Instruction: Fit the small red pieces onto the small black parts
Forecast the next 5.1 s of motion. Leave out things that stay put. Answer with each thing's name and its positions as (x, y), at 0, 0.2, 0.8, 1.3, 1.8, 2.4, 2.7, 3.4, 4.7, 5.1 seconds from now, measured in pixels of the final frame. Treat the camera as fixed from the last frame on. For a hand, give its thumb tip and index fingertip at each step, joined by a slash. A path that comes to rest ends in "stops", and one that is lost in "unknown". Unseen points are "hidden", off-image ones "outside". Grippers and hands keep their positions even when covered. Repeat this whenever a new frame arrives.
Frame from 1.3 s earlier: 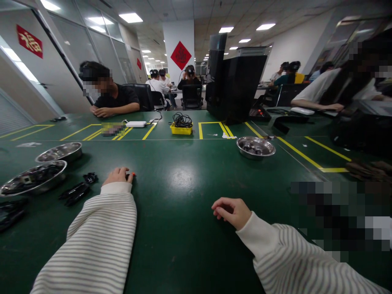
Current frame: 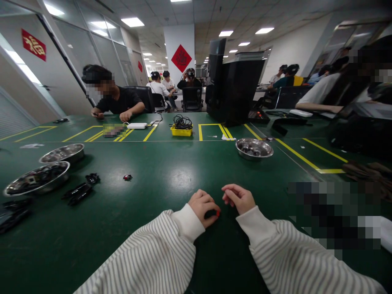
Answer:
small black part with metal tab: (127, 177) (127, 177) hidden hidden (199, 216) (198, 214) (199, 214) (204, 211) stops
left hand: (216, 217)/(219, 212) (216, 221)/(218, 210) (140, 173)/(137, 167) (178, 199)/(181, 183) (196, 227)/(205, 197) (200, 219)/(201, 212) (201, 219)/(201, 214) (203, 216)/(205, 212) stops
right hand: (224, 191)/(222, 192) (222, 192)/(221, 193) (221, 196)/(220, 197) (220, 199)/(218, 199) (220, 204)/(216, 203) (216, 218)/(214, 213) (216, 217)/(211, 213) (213, 218)/(214, 211) (213, 219)/(209, 211) (213, 216)/(208, 210)

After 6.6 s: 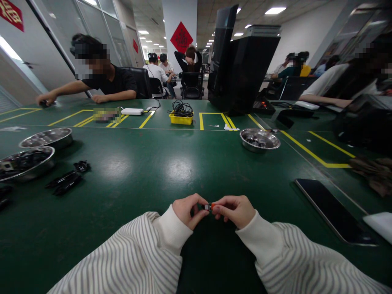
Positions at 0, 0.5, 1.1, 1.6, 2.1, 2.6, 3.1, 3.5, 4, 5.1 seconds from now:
small red piece: (213, 207) (212, 207) (212, 206) (211, 206) (209, 208) (145, 163) hidden hidden hidden hidden
left hand: (205, 211)/(206, 207) (205, 211)/(206, 207) (204, 209)/(206, 205) (203, 209)/(207, 202) (204, 210)/(209, 205) (146, 165)/(147, 162) (126, 162)/(123, 162) (122, 164)/(116, 161) (120, 162)/(119, 162) (125, 163)/(123, 163)
right hand: (212, 208)/(210, 208) (211, 208)/(213, 207) (214, 209)/(211, 207) (215, 209)/(210, 208) (215, 209)/(209, 208) (217, 204)/(209, 200) (217, 204)/(209, 201) stops

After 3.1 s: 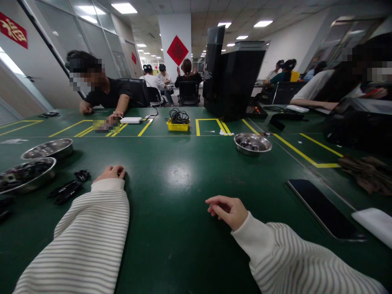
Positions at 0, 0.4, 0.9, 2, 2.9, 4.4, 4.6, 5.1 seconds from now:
small black part with metal tab: hidden hidden hidden hidden (113, 180) (149, 184) (187, 206) (203, 213)
left hand: (125, 170)/(122, 170) (122, 171)/(116, 169) (119, 170)/(119, 170) (124, 171)/(122, 170) (219, 217)/(217, 213) (156, 182)/(154, 182) (195, 205)/(191, 201) (212, 227)/(206, 209)
right hand: (213, 207)/(205, 204) (213, 207)/(205, 204) (212, 208)/(205, 204) (212, 210)/(204, 206) (223, 193)/(218, 193) (222, 195)/(217, 198) (220, 203)/(215, 202) (220, 217)/(217, 212)

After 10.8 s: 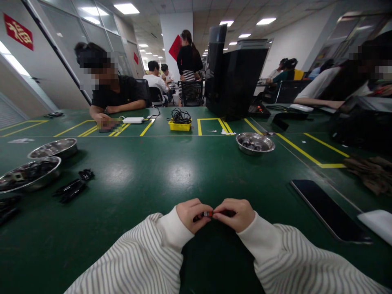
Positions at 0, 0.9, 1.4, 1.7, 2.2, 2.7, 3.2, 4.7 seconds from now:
small red piece: (211, 214) hidden hidden hidden hidden (133, 171) stops
small black part with metal tab: (206, 214) hidden hidden hidden (128, 174) (161, 190) (208, 213) (209, 218)
left hand: (207, 217)/(211, 210) (127, 170)/(128, 171) (128, 171)/(127, 173) (128, 170)/(129, 172) (135, 171)/(129, 174) (181, 192)/(188, 188) (205, 222)/(211, 207) (132, 169)/(134, 171)
right hand: (213, 214)/(214, 214) (217, 207)/(214, 212) (218, 207)/(214, 213) (218, 207)/(214, 213) (218, 208)/(213, 212) (218, 208)/(213, 211) (218, 208)/(213, 211) (221, 202)/(217, 206)

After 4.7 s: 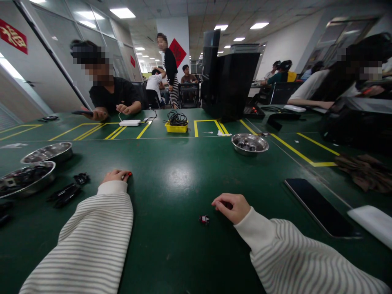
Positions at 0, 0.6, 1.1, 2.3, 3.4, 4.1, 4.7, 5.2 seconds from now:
small red piece: (129, 174) (204, 206) (214, 216) (209, 217) (210, 212) (209, 211) (208, 213) (208, 214)
left hand: (129, 172)/(130, 174) (198, 207)/(202, 203) (210, 221)/(212, 204) (203, 223)/(205, 217) (201, 217)/(205, 212) stops
right hand: (217, 202)/(213, 207) (212, 214)/(210, 209) (213, 220)/(211, 215) (214, 219)/(211, 220) (210, 212)/(211, 210) (211, 212)/(211, 211) (212, 218)/(207, 212) (212, 217)/(210, 217)

